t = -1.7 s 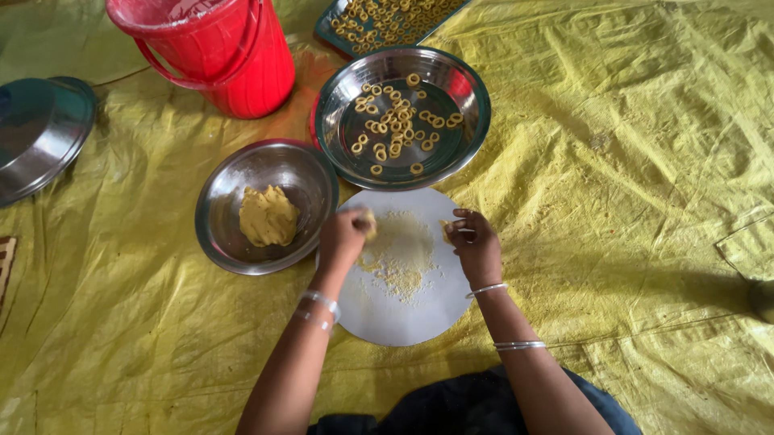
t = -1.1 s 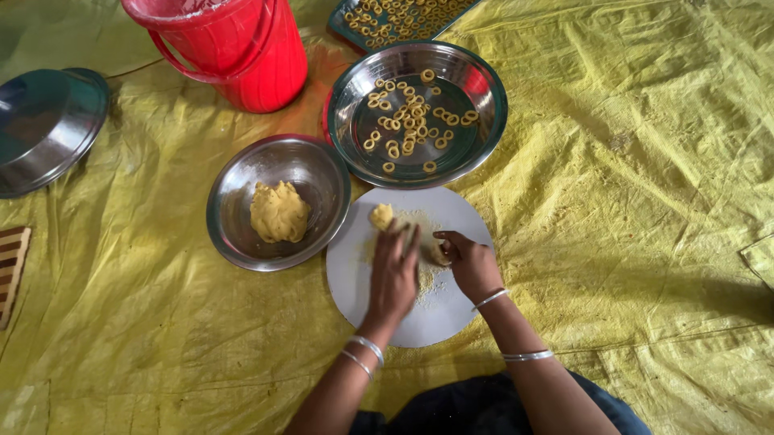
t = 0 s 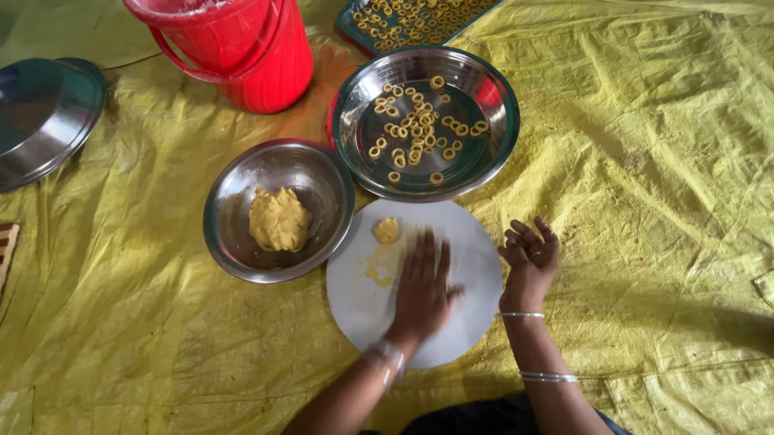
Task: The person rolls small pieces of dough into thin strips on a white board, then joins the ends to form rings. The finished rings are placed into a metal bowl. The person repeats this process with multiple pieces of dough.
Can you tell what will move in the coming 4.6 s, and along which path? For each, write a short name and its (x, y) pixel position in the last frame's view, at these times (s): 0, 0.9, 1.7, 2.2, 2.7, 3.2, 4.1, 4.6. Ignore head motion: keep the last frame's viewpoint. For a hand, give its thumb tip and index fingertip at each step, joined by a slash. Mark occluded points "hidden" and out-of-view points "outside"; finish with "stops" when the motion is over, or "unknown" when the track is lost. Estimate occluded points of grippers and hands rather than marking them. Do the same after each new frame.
small yellow dough lump: (387, 230) (387, 223) (383, 206) stops
yellow dough strip: hidden (421, 295) (436, 300) (446, 304) hidden hidden (402, 300) (410, 289)
left hand: (465, 290)/(441, 242) (386, 234)/(378, 207) (464, 227)/(439, 183) (462, 346)/(437, 290) (465, 360)/(438, 300) (462, 238)/(433, 191) (491, 321)/(469, 259) (471, 234)/(443, 185)

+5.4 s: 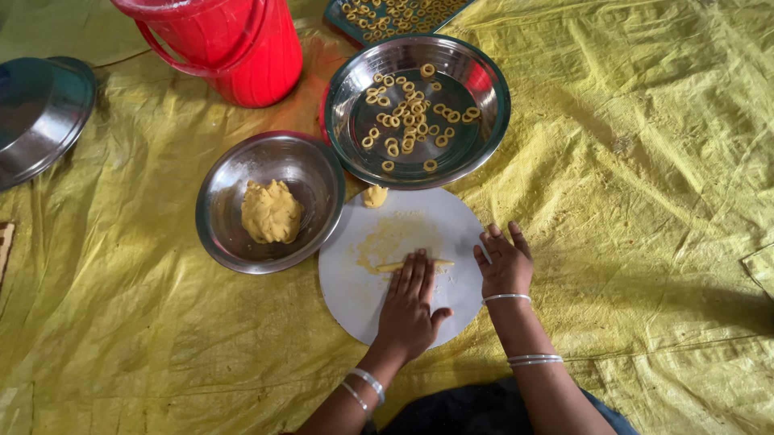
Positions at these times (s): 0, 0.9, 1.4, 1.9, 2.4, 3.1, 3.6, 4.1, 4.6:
yellow dough strip: (415, 265) (415, 252) (415, 245) (423, 240) (413, 273) (403, 288) (438, 269) (432, 272) (432, 252)
left hand: (456, 303)/(429, 251) (456, 288)/(441, 236) (437, 262)/(406, 216) (437, 254)/(411, 214) (459, 287)/(431, 237) (487, 293)/(469, 235) (454, 262)/(421, 214) (444, 259)/(413, 210) (445, 216)/(420, 172)
right hand: (498, 239)/(510, 224) (493, 245)/(509, 228) (493, 245)/(507, 227) (490, 245)/(501, 231) (502, 238)/(512, 227) (514, 246)/(530, 234) (513, 247)/(529, 234) (508, 247)/(523, 235) (506, 245)/(523, 235)

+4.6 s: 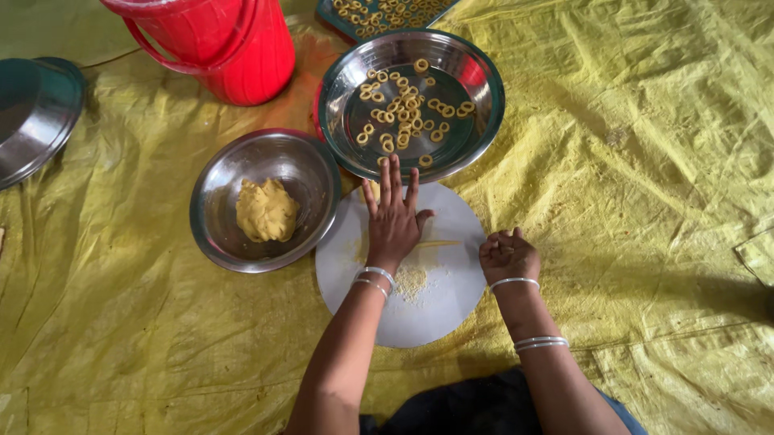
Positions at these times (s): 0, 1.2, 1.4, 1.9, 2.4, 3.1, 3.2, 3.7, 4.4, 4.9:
yellow dough strip: (427, 244) (426, 239) (426, 237) (410, 230) (415, 232) (382, 240) (389, 253) (391, 237) (418, 244) (407, 245)
left hand: (439, 207)/(413, 164) (438, 208)/(416, 160) (446, 273)/(413, 225) (447, 247)/(412, 207) (446, 250)/(415, 207) (465, 205)/(428, 163) (471, 243)/(440, 194) (469, 201)/(431, 161) (423, 264)/(394, 223) (409, 272)/(381, 232)
right hand: (501, 235)/(517, 225) (498, 235)/(511, 224) (494, 237)/(508, 224) (501, 232)/(507, 223) (497, 234)/(509, 220) (507, 231)/(518, 222) (506, 231)/(518, 222) (502, 232)/(513, 221) (501, 233)/(513, 220) (484, 231)/(496, 227)

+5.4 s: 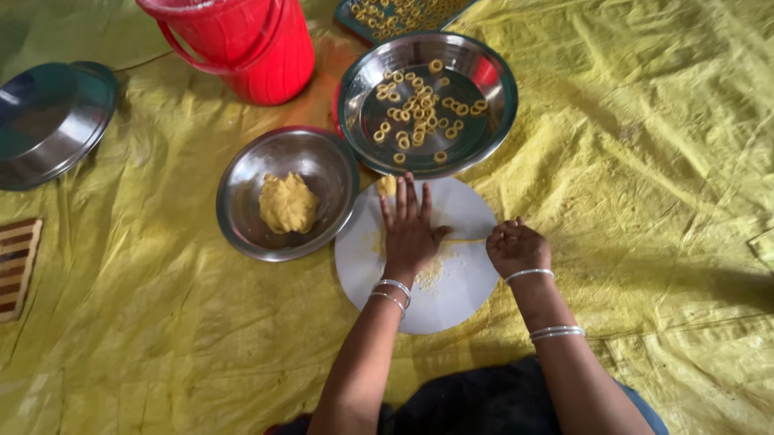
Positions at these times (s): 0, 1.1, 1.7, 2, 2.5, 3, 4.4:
yellow dough strip: (444, 242) (439, 247) (438, 244) (424, 240) (422, 237) (415, 244) (396, 229)
left hand: (452, 227)/(422, 182) (446, 235)/(410, 194) (445, 234)/(411, 193) (418, 235)/(390, 190) (415, 260)/(391, 223) (346, 241)/(340, 216) (351, 242)/(339, 219)
right hand: (507, 226)/(517, 218) (499, 228)/(507, 220) (499, 229)/(506, 221) (501, 228)/(509, 221) (501, 228)/(507, 221) (404, 264)/(415, 224) (394, 206)/(422, 164)

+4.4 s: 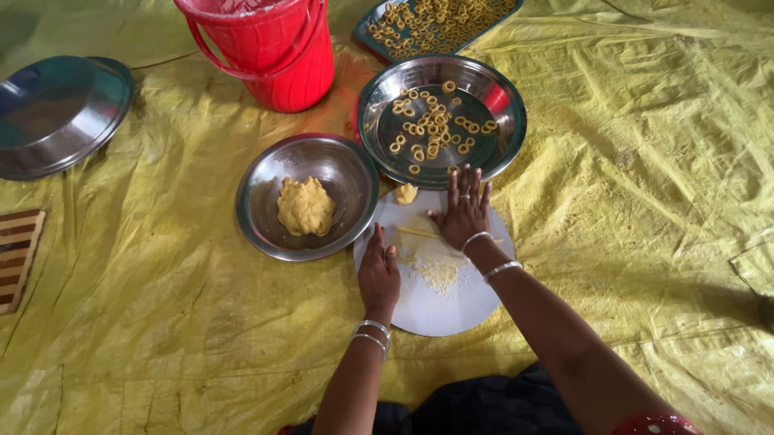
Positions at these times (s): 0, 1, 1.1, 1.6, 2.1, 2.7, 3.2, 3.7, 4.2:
yellow dough strip: (428, 234) (435, 256) (436, 261) (430, 254) (445, 261) (435, 257) (457, 233) (457, 233) (455, 223)
left hand: (391, 244)/(378, 223) (392, 244)/(378, 222) (393, 245)/(379, 221) (394, 246)/(377, 222) (393, 251)/(380, 229) (462, 257)/(465, 257) (459, 233)/(461, 233) (459, 238)/(459, 231) (455, 236)/(458, 218)
right hand: (426, 213)/(454, 174) (435, 270)/(447, 222) (435, 270)/(449, 223) (429, 247)/(452, 203) (493, 261)/(494, 249) (481, 255)/(486, 252) (479, 243)/(483, 235) (477, 241)/(477, 231) (471, 245)/(475, 239)

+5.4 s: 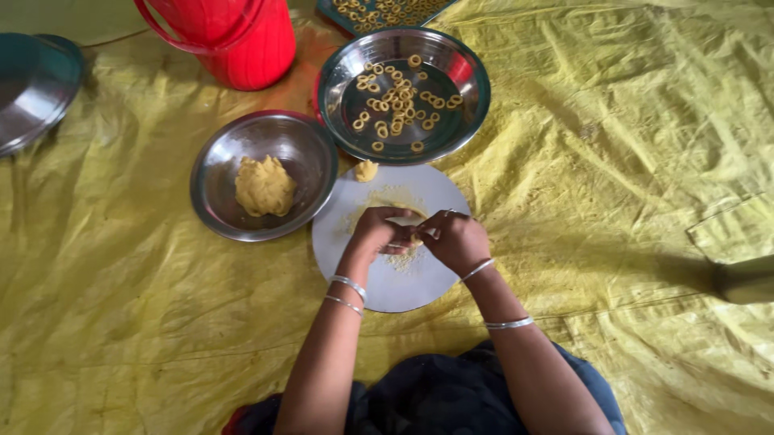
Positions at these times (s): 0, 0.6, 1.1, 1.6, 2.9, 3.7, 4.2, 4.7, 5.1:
yellow dough strip: (409, 217) (412, 223) (413, 224) (411, 224) (419, 216) (408, 239) (390, 217) (389, 219) (401, 260)
small yellow dough ring: (416, 240) (417, 242) (421, 241) (418, 241) (436, 78) stops
left hand: (412, 225)/(413, 213) (418, 231)/(415, 211) (418, 231)/(421, 216) (417, 231)/(419, 218) (398, 229)/(408, 212) (383, 236)/(373, 227) (471, 194)/(445, 148) (475, 197)/(458, 149) (492, 264)/(473, 212)
right hand: (421, 231)/(428, 229) (426, 231)/(421, 221) (428, 222)/(428, 217) (429, 223)/(429, 214) (454, 202)/(450, 193) (456, 222)/(455, 215) (478, 195)/(479, 181) (492, 189)/(509, 174) (489, 195)/(511, 179)

